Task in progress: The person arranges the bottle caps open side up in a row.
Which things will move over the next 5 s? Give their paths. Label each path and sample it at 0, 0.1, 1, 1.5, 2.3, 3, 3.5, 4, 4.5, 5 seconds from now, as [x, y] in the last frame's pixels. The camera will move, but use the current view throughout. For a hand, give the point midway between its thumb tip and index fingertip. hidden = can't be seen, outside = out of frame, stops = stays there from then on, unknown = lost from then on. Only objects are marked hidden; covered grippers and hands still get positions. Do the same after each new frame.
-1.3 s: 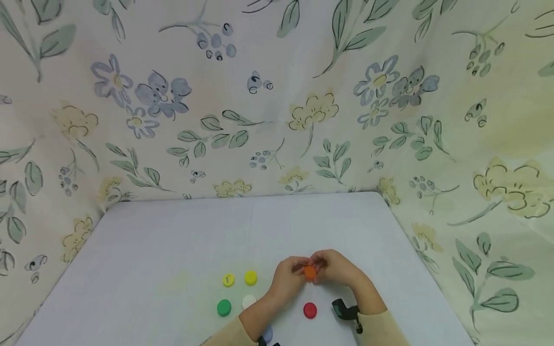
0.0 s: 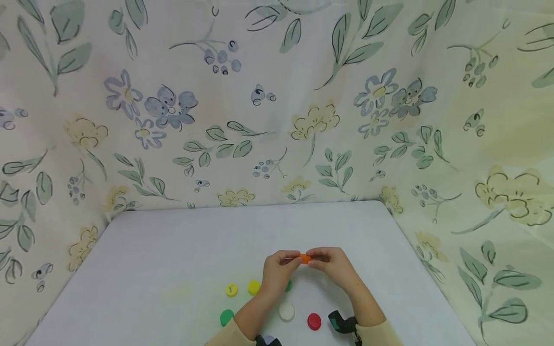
orange bottle cap: [305, 258] [304, 257] [300, 245] stops
left hand: [301, 257] [300, 256] [295, 249] [295, 251] [295, 254] [292, 255] [288, 267] [288, 278] [284, 285] [283, 285]
right hand: [306, 260] [305, 259] [304, 245] [303, 248] [306, 248] [307, 250] [296, 261] [291, 280] [291, 285] [290, 285]

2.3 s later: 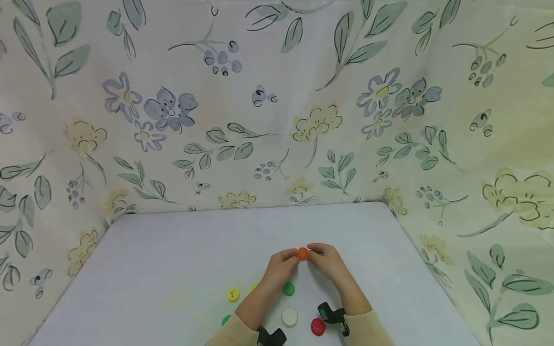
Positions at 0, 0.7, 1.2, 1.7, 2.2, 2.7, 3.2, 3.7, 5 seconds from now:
small green bottle cap: [288, 288] [288, 288] [288, 288] [288, 288] [289, 288] [289, 286] [288, 275] [289, 264] [288, 250]
left hand: [298, 258] [295, 258] [290, 271] [290, 282] [286, 289] [286, 289] [285, 276] [284, 263] [282, 251]
right hand: [308, 251] [310, 252] [299, 265] [294, 284] [294, 290] [293, 289] [291, 280] [290, 266] [292, 248]

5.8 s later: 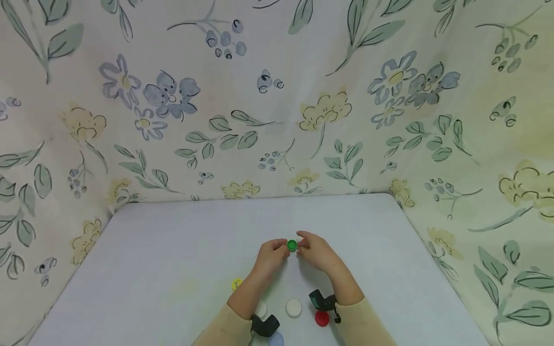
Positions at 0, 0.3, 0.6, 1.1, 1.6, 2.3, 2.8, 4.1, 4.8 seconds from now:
plain yellow bottle cap: hidden hidden hidden hidden [259, 283] [259, 283] [259, 283] [269, 244] [270, 247]
left hand: [287, 247] [285, 248] [284, 248] [285, 247] [264, 245] [256, 280] [257, 284] [264, 243] [265, 248]
right hand: [297, 243] [299, 243] [300, 246] [296, 247] [282, 249] [261, 280] [263, 285] [274, 245] [273, 251]

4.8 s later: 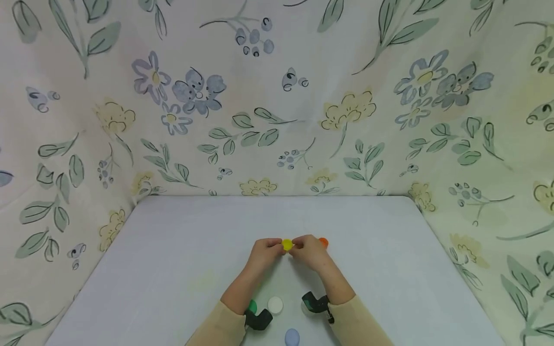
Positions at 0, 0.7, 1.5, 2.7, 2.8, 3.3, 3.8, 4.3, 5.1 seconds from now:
yellow bottle cap with dark mark: [253, 279] [253, 279] [253, 279] [255, 282] [255, 279] [256, 248] [262, 240] [266, 243] [268, 246]
left hand: [282, 246] [281, 244] [246, 260] [251, 282] [251, 280] [252, 249] [257, 238] [260, 243] [261, 244]
right hand: [291, 249] [310, 237] [271, 260] [257, 285] [257, 282] [259, 252] [267, 240] [272, 247] [295, 235]

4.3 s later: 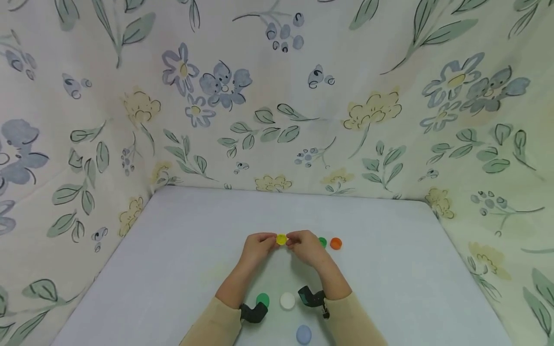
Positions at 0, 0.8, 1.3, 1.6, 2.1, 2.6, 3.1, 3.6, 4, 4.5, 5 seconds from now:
larger green bottle cap: [262, 300] [262, 300] [262, 300] [262, 300] [262, 300] [260, 298] [262, 283] [268, 241] stops
left hand: [275, 240] [276, 241] [276, 241] [265, 251] [256, 299] [257, 304] [259, 286] [265, 242] stops
right hand: [287, 244] [311, 233] [311, 243] [293, 262] [265, 303] [262, 305] [263, 288] [271, 245] [272, 245] [271, 249] [266, 258]

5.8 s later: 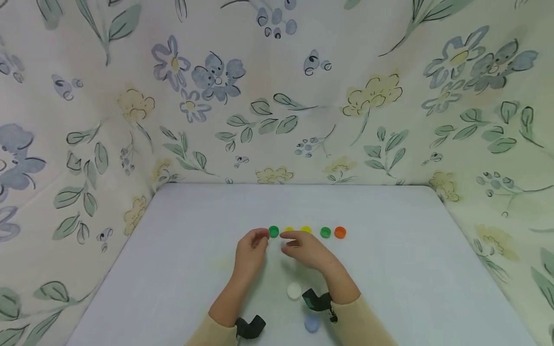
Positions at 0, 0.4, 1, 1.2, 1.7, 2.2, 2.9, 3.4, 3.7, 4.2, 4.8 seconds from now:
red bottle cap: [357, 304] [357, 304] [357, 304] [357, 304] [357, 299] [357, 266] [363, 241] [364, 237] [360, 235] stops
left hand: [267, 236] [294, 260] [352, 295] [357, 302] [355, 299] [357, 267] [359, 241] [362, 243] [366, 248] [368, 250] [342, 256]
right hand: [280, 245] [323, 257] [365, 299] [366, 304] [361, 305] [364, 269] [367, 239] [370, 237] [367, 237] [370, 237] [351, 251]

